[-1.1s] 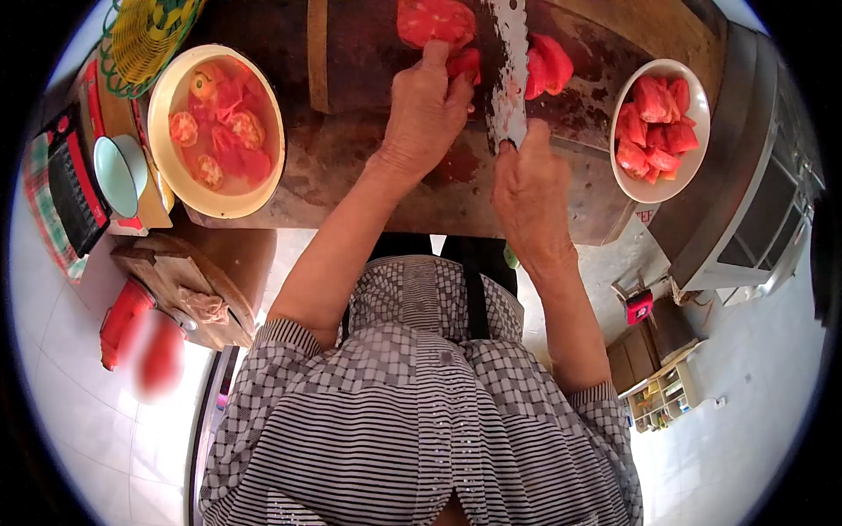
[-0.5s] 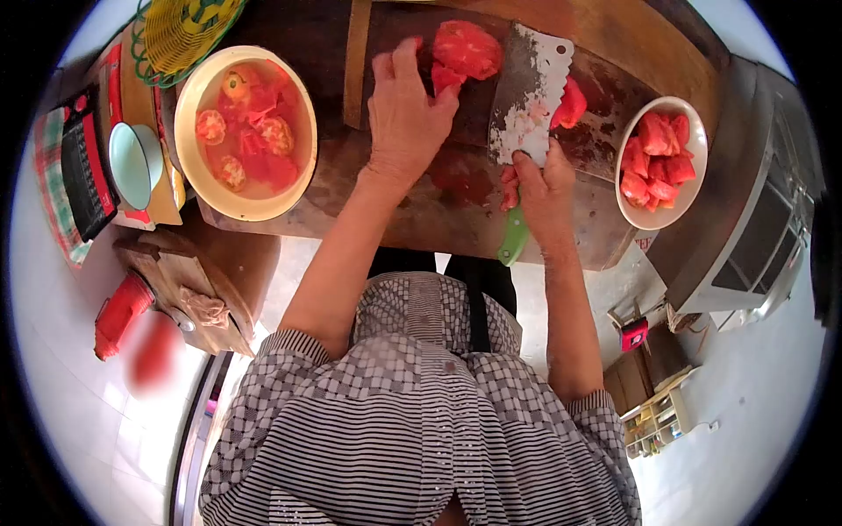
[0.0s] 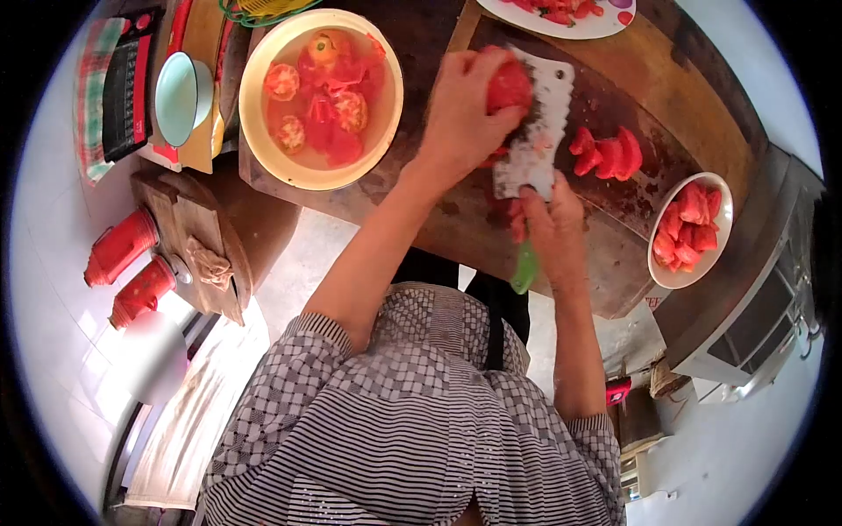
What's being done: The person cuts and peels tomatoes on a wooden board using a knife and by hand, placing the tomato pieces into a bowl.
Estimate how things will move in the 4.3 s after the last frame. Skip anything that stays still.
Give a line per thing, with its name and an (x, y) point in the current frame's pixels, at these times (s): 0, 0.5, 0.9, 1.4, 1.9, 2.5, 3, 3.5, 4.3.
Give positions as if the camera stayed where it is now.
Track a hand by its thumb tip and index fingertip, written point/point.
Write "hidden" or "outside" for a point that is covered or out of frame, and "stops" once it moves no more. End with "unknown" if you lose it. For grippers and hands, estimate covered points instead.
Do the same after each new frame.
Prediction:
cleaver with green handle: (533, 147) (525, 139) (545, 229) (556, 242) (567, 202) (579, 198) (666, 264) (647, 263) (693, 234)
large tomato end slice: (508, 85) (321, 104) stops
bunch of tomato wedges: (606, 154) (606, 154) (606, 154) (606, 154) (606, 154) (605, 167) (680, 207) stops
small tomato scrap: (496, 154) (413, 146) (413, 146) (410, 178) hidden hidden hidden hidden hidden
left hand: (515, 110)/(501, 54) (391, 153)/(390, 116) (417, 188)/(425, 149) (407, 177)/(410, 160) (510, 144)/(539, 90) (577, 175)/(620, 136) (544, 122)/(563, 87) (535, 139)/(544, 119) (654, 231)/(684, 216)
right hand: (525, 190)/(521, 179) (522, 187)/(520, 181) (542, 273)/(542, 269) (545, 276)/(544, 266) (552, 229)/(550, 224) (561, 233)/(558, 228) (633, 288)/(632, 283) (619, 295)/(621, 285) (671, 255)/(675, 251)

